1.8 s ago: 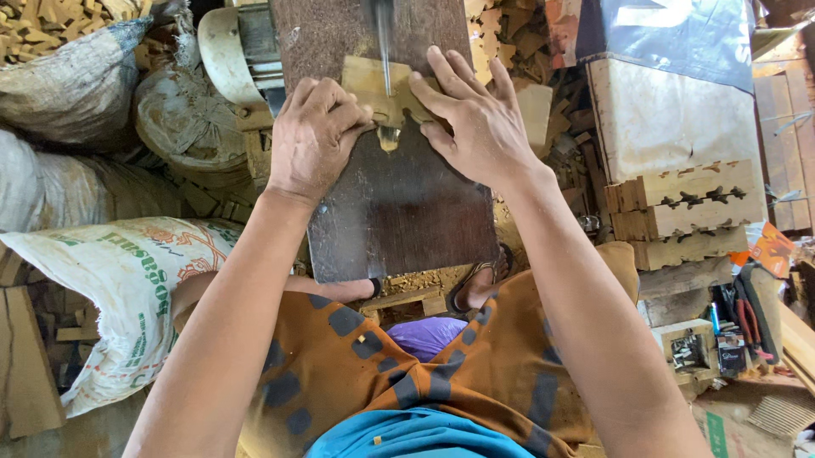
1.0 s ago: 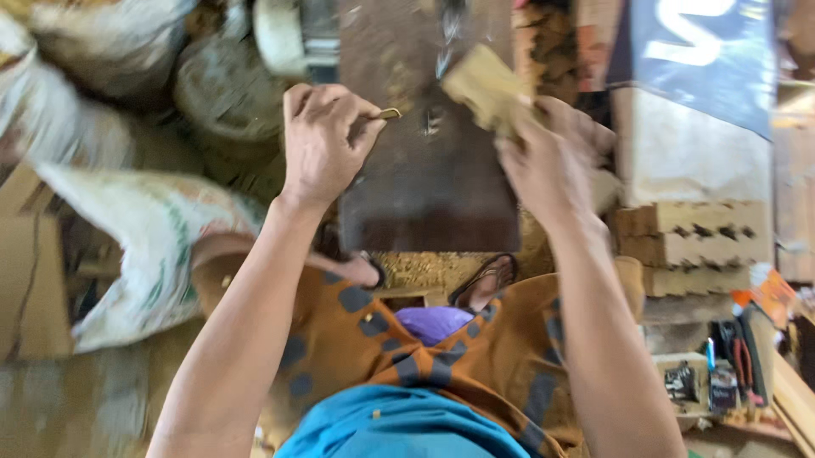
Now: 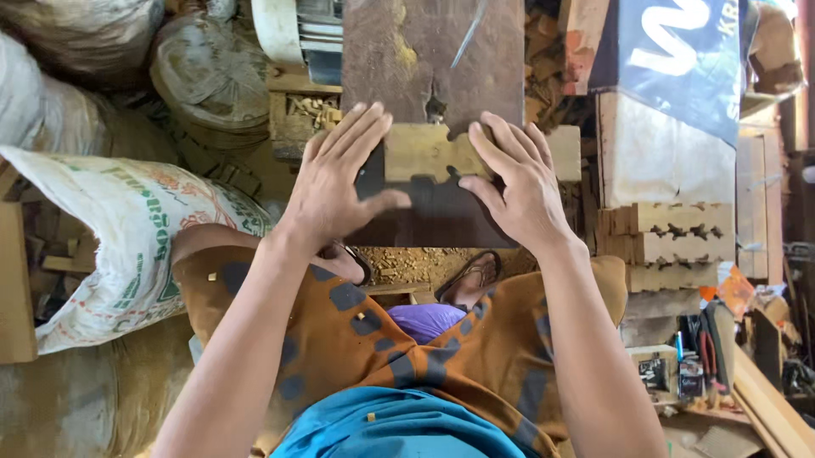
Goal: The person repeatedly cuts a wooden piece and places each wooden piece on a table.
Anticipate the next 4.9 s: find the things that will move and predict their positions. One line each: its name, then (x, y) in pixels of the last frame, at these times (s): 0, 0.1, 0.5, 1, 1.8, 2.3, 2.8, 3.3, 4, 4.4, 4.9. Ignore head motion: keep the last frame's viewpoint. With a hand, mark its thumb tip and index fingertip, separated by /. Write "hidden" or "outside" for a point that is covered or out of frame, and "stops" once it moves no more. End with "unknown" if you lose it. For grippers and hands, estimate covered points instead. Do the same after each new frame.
long notched wooden piece: (481, 153) (479, 148) (486, 135) (489, 127) (492, 120) (491, 92) (479, 69) (473, 52) (470, 38) (468, 30) (461, 42)
left hand: (410, 206)/(387, 124) (414, 187)/(399, 114) (418, 164)/(405, 100) (420, 162)/(405, 98) (433, 159)/(408, 97) (425, 173)/(412, 111) (449, 178)/(427, 128) (414, 141)/(438, 136) (431, 143)/(440, 139) (428, 60)/(411, 29) (443, 73)/(404, 8)
right hand: (459, 182)/(471, 129) (458, 174)/(471, 122) (468, 156)/(478, 109) (468, 149)/(477, 103) (474, 146)/(477, 90) (405, 151)/(476, 71) (434, 161)/(458, 56) (452, 164)/(441, 53) (456, 154)/(439, 52) (454, 155)/(436, 44) (426, 145)/(484, 79)

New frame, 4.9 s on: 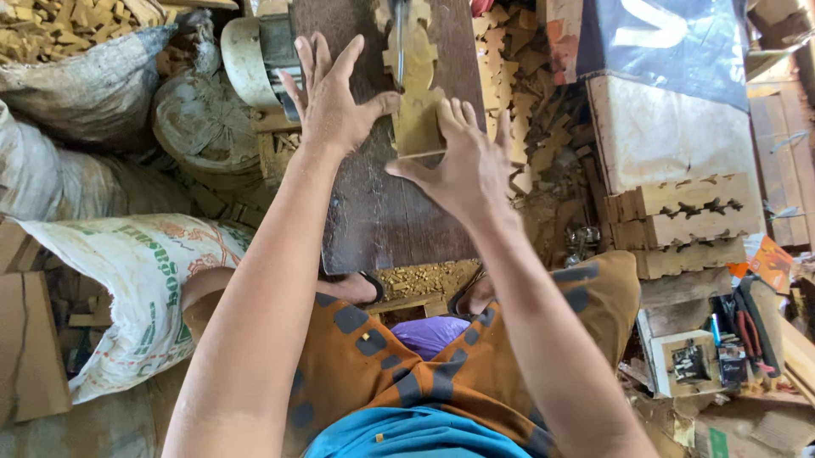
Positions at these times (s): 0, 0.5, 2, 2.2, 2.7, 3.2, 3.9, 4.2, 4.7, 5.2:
long notched wooden piece: (413, 61) (410, 52) (326, 97) (324, 94) (466, 55) (454, 237) (355, 192) (336, 170) (335, 149) (338, 150)
small wood sliver: hidden hidden (397, 122) (388, 123) (357, 113) hidden hidden hidden hidden hidden
left hand: (402, 92)/(359, 36) (400, 88)/(356, 30) (382, 109)/(358, 77) (378, 106)/(354, 67) (361, 126)/(351, 97) (317, 140)/(320, 127) (229, 399)/(225, 388) (205, 271)/(194, 257) (288, 177)/(256, 122) (287, 187)/(258, 133)
right hand: (388, 166)/(442, 92) (391, 146)/(437, 91) (416, 129)/(382, 80) (416, 122)/(379, 67) (498, 126)/(516, 64) (537, 294)/(525, 224) (444, 229)/(427, 164) (430, 194)/(415, 136) (432, 169)/(415, 121) (441, 159)/(416, 112)

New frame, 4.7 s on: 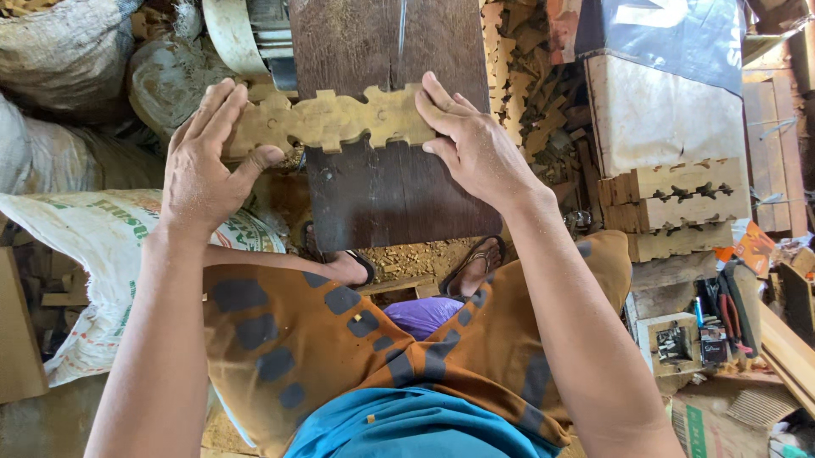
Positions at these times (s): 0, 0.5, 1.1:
long notched wooden piece: (329, 121) (331, 122) (389, 162)
left hand: (277, 149)/(242, 89) (277, 160)/(244, 100) (357, 267)/(342, 210)
right hand: (430, 145)/(414, 93) (440, 135)/(415, 83) (446, 108)/(404, 63)

